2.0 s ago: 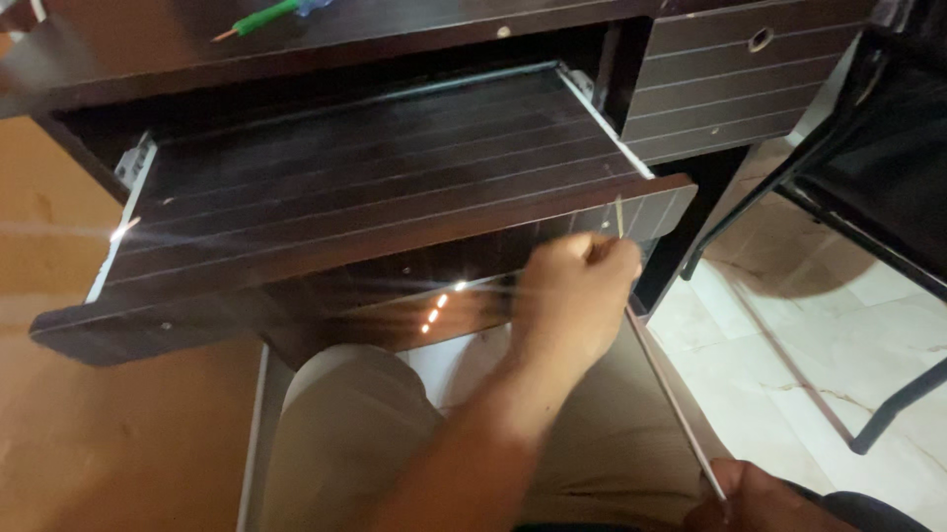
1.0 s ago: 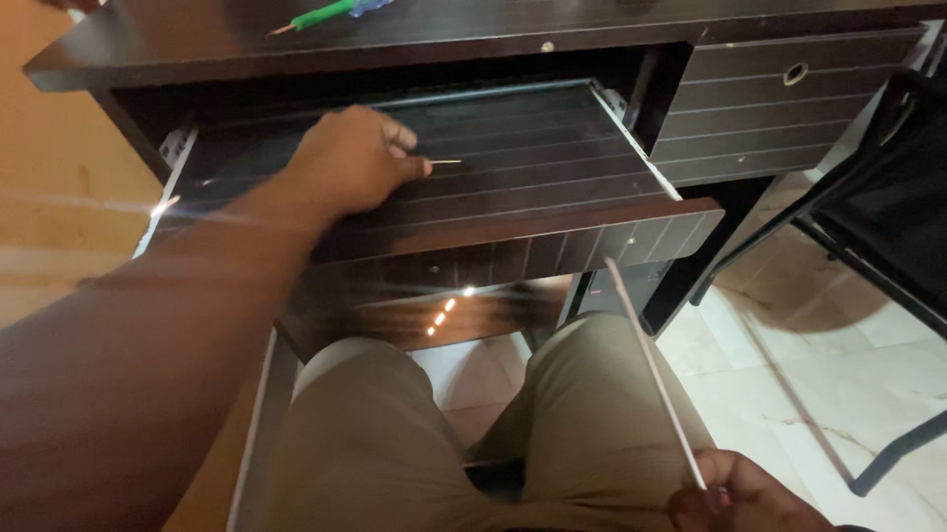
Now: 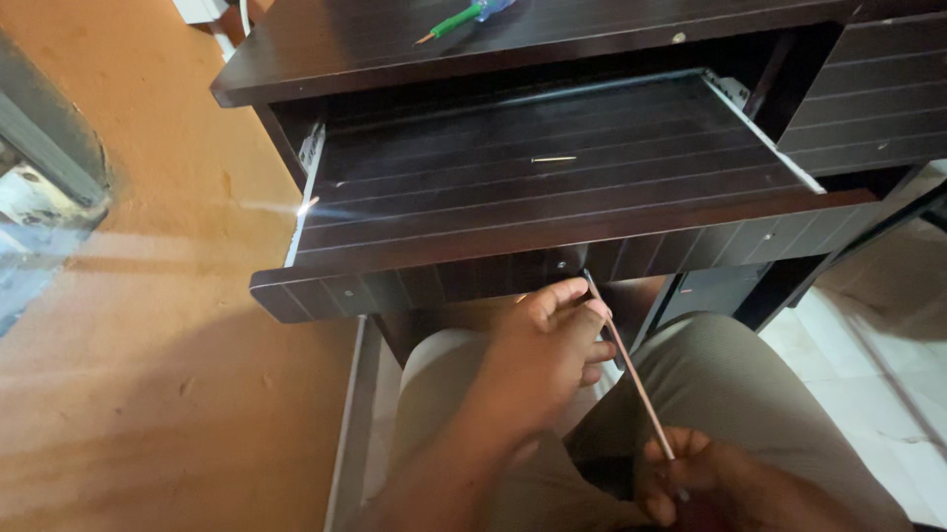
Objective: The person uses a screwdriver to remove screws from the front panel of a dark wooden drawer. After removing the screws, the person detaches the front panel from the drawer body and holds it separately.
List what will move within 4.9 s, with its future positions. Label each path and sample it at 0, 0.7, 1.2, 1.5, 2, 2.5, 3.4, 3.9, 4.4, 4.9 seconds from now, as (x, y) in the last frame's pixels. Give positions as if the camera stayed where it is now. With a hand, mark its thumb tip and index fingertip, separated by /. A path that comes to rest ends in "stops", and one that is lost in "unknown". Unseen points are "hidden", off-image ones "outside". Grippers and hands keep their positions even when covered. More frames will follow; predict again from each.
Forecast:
pink-handled screwdriver: (666, 449) (613, 458) (601, 460) (601, 458) (604, 459) (604, 461) (592, 414) (612, 413) (611, 401) (614, 406)
long metal screw: (562, 266) (562, 266) (544, 270) (544, 270) (547, 271) (546, 268) (545, 254) hidden hidden hidden
striped dark drawer front panel: (562, 262) (562, 262) (562, 262) (562, 262) (562, 262) (562, 262) (562, 262) (548, 240) stops
dark wooden drawer tray: (533, 168) (533, 168) (533, 168) (533, 168) (533, 168) (533, 168) (533, 168) (521, 148) (514, 158) (519, 161)
left hand: (592, 311)/(590, 293) (583, 322)/(565, 286) (575, 323)/(557, 285) (571, 325)/(557, 285) (574, 319)/(557, 283) (574, 312)/(560, 275) (548, 279)/(537, 271) (546, 243)/(538, 210) (535, 268)/(544, 237) (588, 147)/(578, 142)
right hand: (671, 464)/(645, 461) (612, 475)/(581, 454) (598, 472)/(571, 459) (601, 480)/(570, 454) (601, 470)/(577, 459) (610, 475)/(574, 455) (613, 456)/(573, 476) (587, 429)/(598, 421) (609, 413)/(587, 427) (586, 394)/(589, 403)

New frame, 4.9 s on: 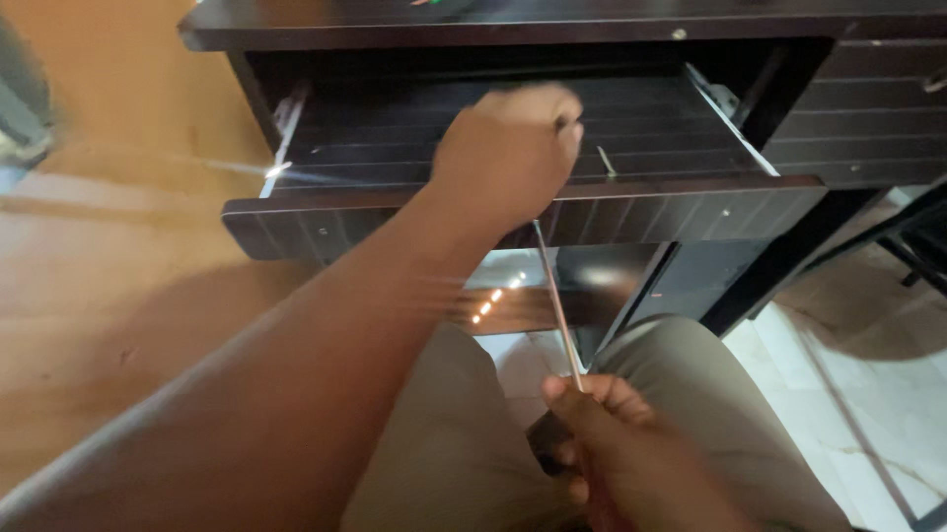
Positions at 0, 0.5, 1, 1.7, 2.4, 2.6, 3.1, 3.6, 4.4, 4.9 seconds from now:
pink-handled screwdriver: (579, 389) (563, 394) (558, 405) (583, 396) (556, 402) (563, 400) (571, 402) (573, 404) (582, 401) (587, 401)
left hand: (582, 127)/(571, 121) (617, 152)/(604, 137) (568, 84)/(531, 80) (547, 241)/(510, 309) (552, 310)/(568, 339) (556, 299)/(575, 326) (566, 294)/(572, 309) (537, 223)/(543, 236) stops
right hand: (552, 375)/(554, 385) (553, 393)/(538, 382) (569, 416)/(540, 394) (583, 371)/(557, 362) (577, 462)/(550, 451) (554, 460)/(561, 457) (602, 433)/(554, 440) (546, 455)/(552, 431) (564, 405)/(564, 416) (563, 405)/(557, 389)

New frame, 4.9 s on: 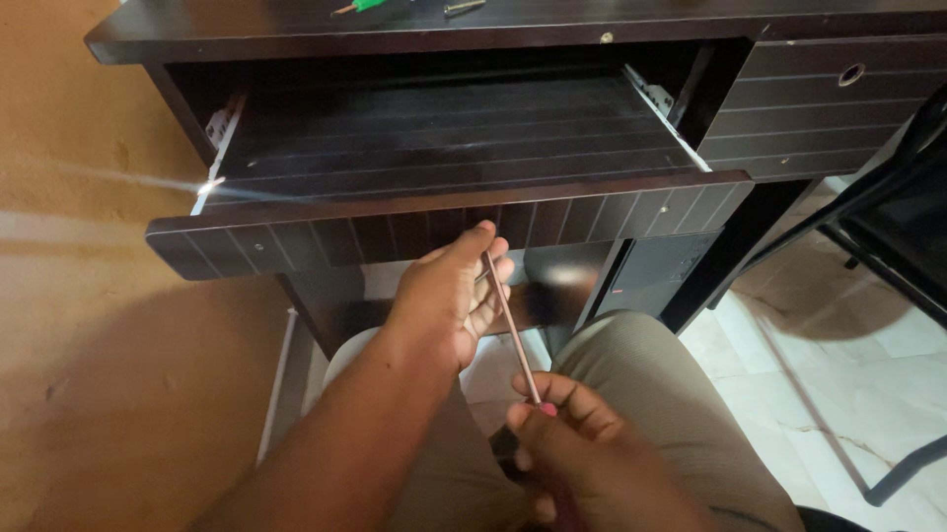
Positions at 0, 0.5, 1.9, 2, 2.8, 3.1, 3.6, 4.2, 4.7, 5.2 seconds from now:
pink-handled screwdriver: (536, 399) (512, 402) (544, 390) (547, 398) (532, 401) stops
right hand: (509, 405)/(507, 389) (533, 438)/(508, 451) (528, 382)/(524, 405) (561, 387)/(523, 392) (535, 409)/(521, 393) (519, 404)/(501, 418) (526, 411)/(507, 400) (530, 400)/(503, 390) (561, 374)/(503, 397) (518, 429)/(511, 433)

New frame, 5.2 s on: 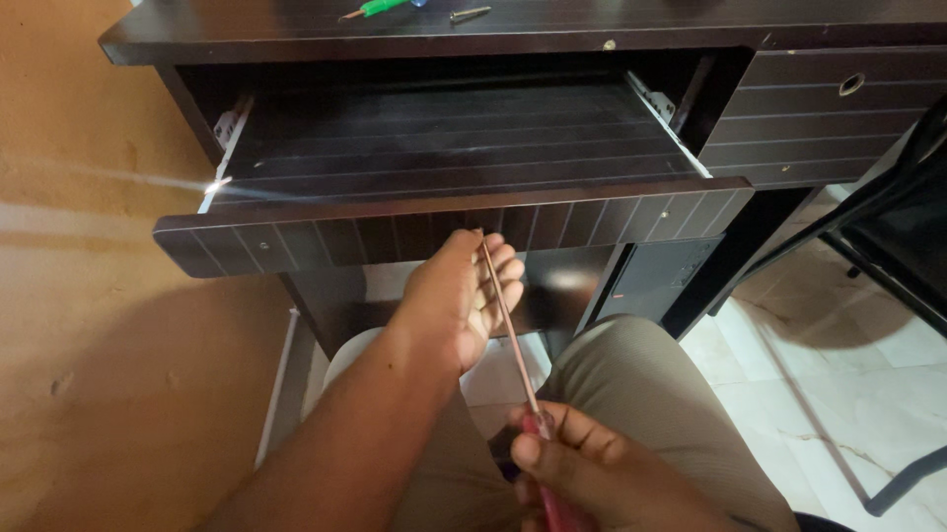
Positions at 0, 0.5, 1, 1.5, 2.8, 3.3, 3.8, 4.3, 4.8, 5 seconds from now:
pink-handled screwdriver: (533, 405) (524, 407) (543, 407) (567, 424) (619, 405) (604, 411) stops
right hand: (517, 432)/(510, 436) (536, 439)/(521, 426) (551, 412)/(526, 412) (580, 436)/(555, 433) (612, 390)/(603, 424) (587, 393)/(589, 448) (589, 392)/(591, 441) (586, 392)/(585, 441) stops

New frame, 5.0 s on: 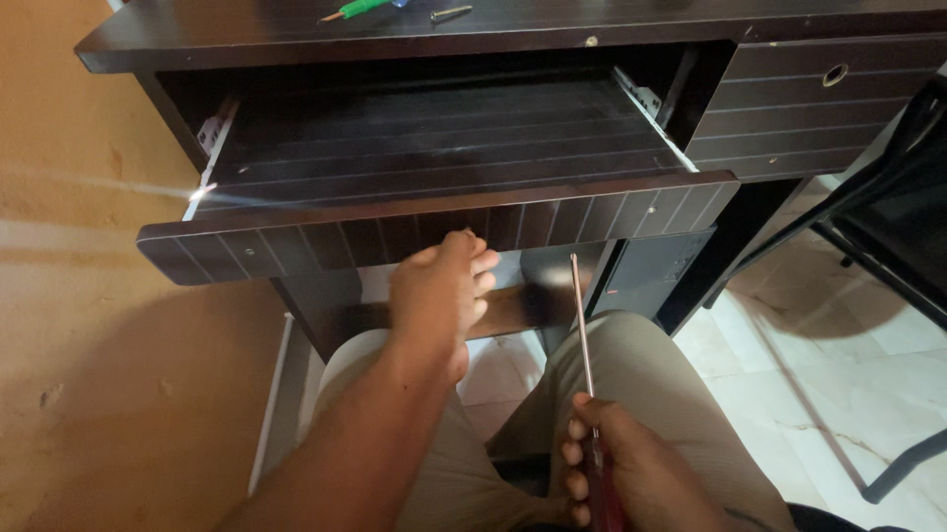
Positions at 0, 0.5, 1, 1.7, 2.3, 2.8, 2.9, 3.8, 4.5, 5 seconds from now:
pink-handled screwdriver: (592, 409) (593, 410) (592, 410) (591, 410) (599, 405) (598, 407) (598, 407) (598, 410) (548, 413) (303, 436)
long metal screw: (468, 232) (467, 230) (468, 231) (467, 231) (469, 229) (469, 231) (468, 232) (483, 143) (456, 161) (456, 161)
left hand: (468, 236)/(484, 244) (472, 234)/(484, 243) (475, 232)/(486, 247) (465, 231)/(485, 249) (467, 237)/(491, 252) (477, 235)/(478, 251) (475, 232)/(483, 253) (477, 151)/(463, 160) (438, 127)/(424, 104) (74, 359)/(108, 338)
right hand: (579, 388)/(578, 434) (579, 392)/(578, 434) (581, 389)/(577, 437) (575, 389)/(576, 438) (576, 387)/(586, 436) (577, 386)/(585, 435) (579, 389)/(584, 433) (581, 393)/(585, 436) (552, 408)/(524, 433) (293, 430)/(272, 437)

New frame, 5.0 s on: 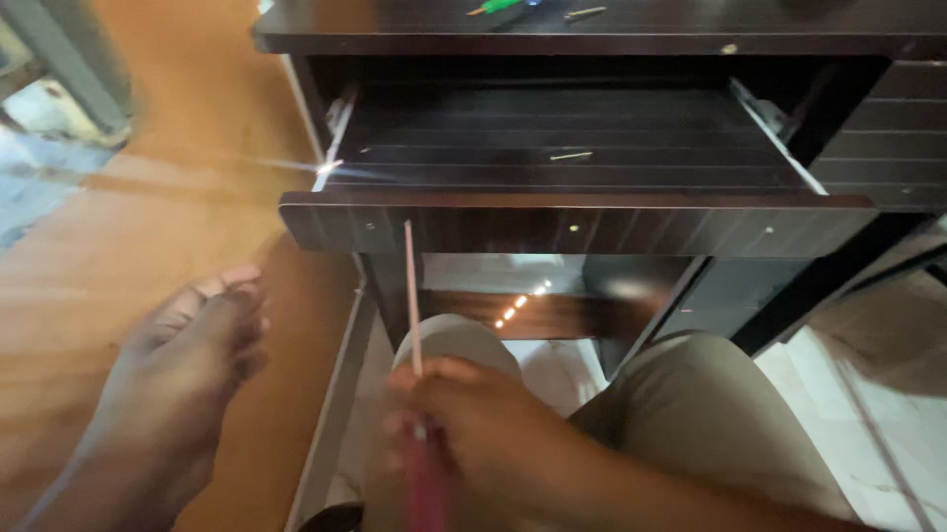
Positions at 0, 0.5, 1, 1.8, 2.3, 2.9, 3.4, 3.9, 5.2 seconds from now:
pink-handled screwdriver: (419, 393) (342, 384) (366, 390) (381, 388) (364, 391) (358, 388) (350, 387) (350, 382) (321, 378)
striped dark drawer front panel: (574, 226) (574, 226) (574, 226) (574, 226) (574, 226) (574, 226) (574, 226) (574, 226) (521, 272)
left hand: (245, 285)/(263, 272) (339, 251)/(355, 236) (357, 260)/(368, 238) (374, 253)/(374, 235) (372, 251)/(372, 235) (375, 241)/(393, 265) (308, 312)/(331, 329) (356, 455)/(329, 392) (291, 386)/(345, 385)
right hand: (414, 385)/(389, 389) (332, 376)/(320, 387) (362, 398)/(344, 391) (388, 371)/(359, 366) (371, 390)/(337, 411) (334, 426)/(365, 435) (346, 408)/(324, 460) (373, 271)/(375, 233) (391, 216)/(403, 188)

